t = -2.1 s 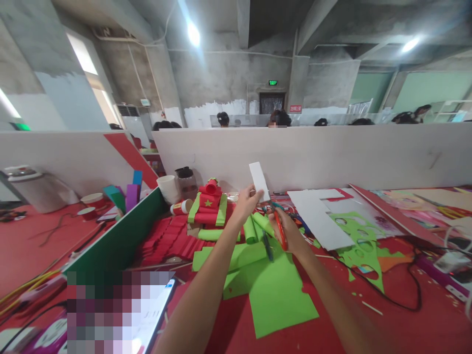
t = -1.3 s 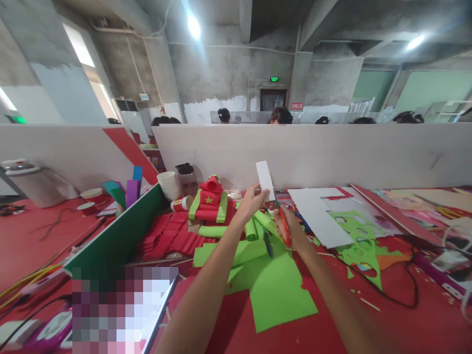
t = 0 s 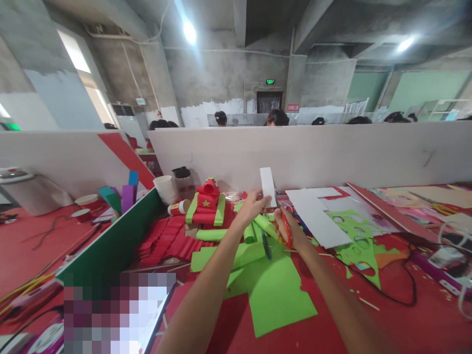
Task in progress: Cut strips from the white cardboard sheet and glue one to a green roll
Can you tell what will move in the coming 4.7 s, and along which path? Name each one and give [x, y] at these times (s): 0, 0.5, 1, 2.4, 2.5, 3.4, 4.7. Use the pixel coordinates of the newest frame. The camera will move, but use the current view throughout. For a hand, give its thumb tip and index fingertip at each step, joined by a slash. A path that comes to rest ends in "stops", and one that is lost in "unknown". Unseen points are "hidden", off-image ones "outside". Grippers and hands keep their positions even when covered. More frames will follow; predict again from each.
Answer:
white cardboard strip: [268, 187] [270, 186] [261, 191] [263, 193] [264, 193] [266, 194] [268, 197]
left hand: [273, 197]/[273, 196] [274, 197]/[274, 195] [262, 186]/[263, 192] [264, 188]/[264, 196] [266, 189]/[265, 196] [268, 191]/[268, 197] [271, 194]/[271, 200]

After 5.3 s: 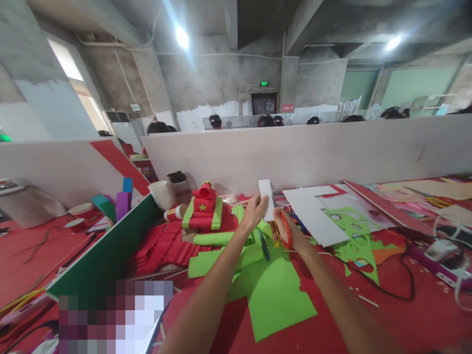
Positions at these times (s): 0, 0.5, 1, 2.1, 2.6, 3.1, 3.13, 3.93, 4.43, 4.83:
white cardboard strip: [267, 200] [269, 201] [270, 202] [263, 208] [265, 209] [268, 211] [268, 211] [270, 211] stops

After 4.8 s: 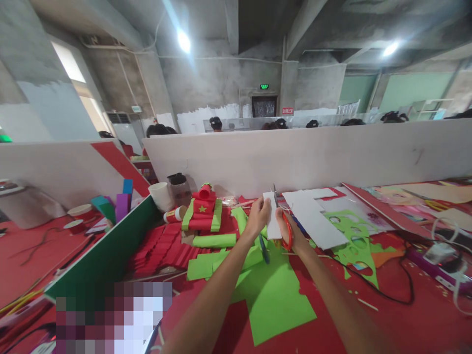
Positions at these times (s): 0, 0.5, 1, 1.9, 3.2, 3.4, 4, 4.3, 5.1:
white cardboard strip: [272, 215] [273, 216] [275, 217] [256, 211] [277, 213] [277, 215] [273, 213] [268, 215] [268, 229]
red-handled scissors: [285, 222] [286, 223] [286, 223] [311, 250] [302, 266] stops
left hand: [270, 200]/[272, 207] [272, 200]/[275, 205] [272, 201]/[275, 207] [256, 198]/[253, 191] [265, 220]/[270, 208] [265, 223]/[270, 214] [262, 224]/[267, 216] [256, 222]/[261, 213] [239, 228]/[249, 227]
right hand: [274, 208]/[266, 211] [275, 207]/[267, 212] [276, 207]/[269, 214] [304, 248]/[306, 243] [273, 221]/[275, 208] [271, 222]/[272, 208] [270, 219]/[275, 207] [271, 217]/[272, 206] [278, 224]/[271, 219]

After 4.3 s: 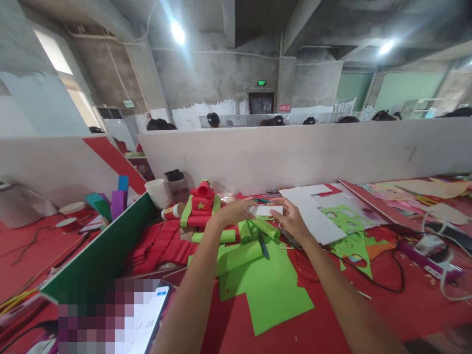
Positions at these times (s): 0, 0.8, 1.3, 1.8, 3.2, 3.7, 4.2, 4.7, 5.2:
white cardboard strip: [267, 210] [268, 224] [275, 210] [283, 206] [275, 208] [278, 211] [279, 204] [281, 197] [274, 191]
green foam roll: [244, 230] [245, 222] [248, 217] [254, 215] [252, 208] [255, 210] [256, 209] [243, 214] [242, 226]
left hand: [256, 218]/[260, 208] [238, 224]/[248, 222] [243, 222]/[250, 219] [255, 218]/[260, 207] [248, 212]/[256, 202] [253, 214]/[263, 206] [256, 214]/[263, 206] [240, 220]/[249, 215] [241, 217]/[250, 216]
right hand: [271, 212]/[272, 202] [277, 219]/[271, 215] [285, 209]/[280, 204] [291, 204]/[288, 198] [279, 210]/[280, 207] [277, 213]/[280, 208] [275, 213]/[279, 208] [298, 199]/[302, 194] [276, 211]/[277, 207]

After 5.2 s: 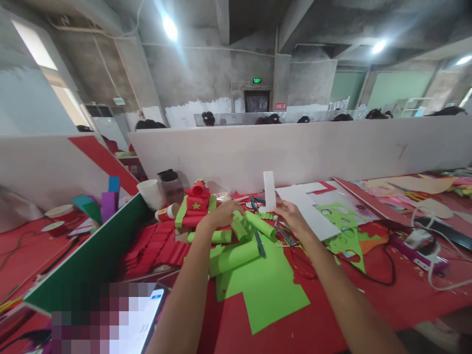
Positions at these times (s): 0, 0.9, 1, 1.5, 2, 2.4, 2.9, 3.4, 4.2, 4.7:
white cardboard strip: [270, 191] [242, 193] [241, 195] [243, 194] [244, 193] [239, 197] [248, 194] [236, 190] [245, 199] [261, 200]
notched white cardboard sheet: [309, 209] [304, 202] [304, 202] [315, 205] [327, 207] [346, 211] stops
blue hot glue gun: hidden hidden hidden [294, 215] [288, 210] [282, 205] [277, 201] [275, 198] [284, 192] [305, 180]
left hand: [238, 218]/[246, 216] [246, 193]/[246, 189] [246, 193]/[245, 189] [248, 195]/[247, 191] [248, 195]/[248, 191] [243, 197]/[244, 195] [259, 201]/[254, 202] [239, 201]/[240, 198] [253, 209]/[249, 211] [266, 209]/[267, 211]
right hand: [272, 210]/[273, 206] [300, 223]/[296, 212] [300, 220]/[296, 216] [300, 225]/[299, 218] unknown

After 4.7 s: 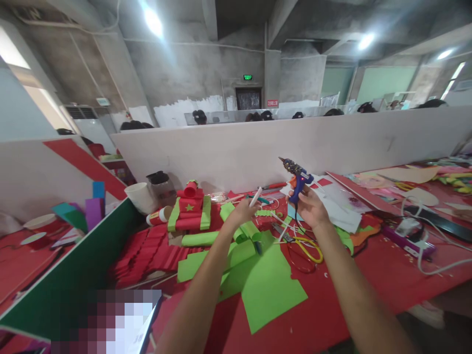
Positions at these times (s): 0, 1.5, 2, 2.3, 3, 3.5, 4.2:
white cardboard strip: [255, 198] hidden hidden hidden [235, 200] [238, 205] [239, 207]
blue hot glue gun: [298, 175] [308, 185] [307, 185] [307, 186] [283, 191] [280, 196] [280, 196]
left hand: [261, 206]/[262, 208] [278, 219]/[281, 218] [281, 229]/[284, 227] [285, 233]/[287, 228] [240, 188]/[240, 196] [245, 193]/[244, 200] [247, 194]/[246, 202]
right hand: [298, 195]/[300, 186] [293, 194]/[297, 186] [293, 194]/[295, 189] [293, 193]/[295, 190] [286, 191]/[277, 200] [276, 194]/[273, 207] [276, 195]/[279, 211]

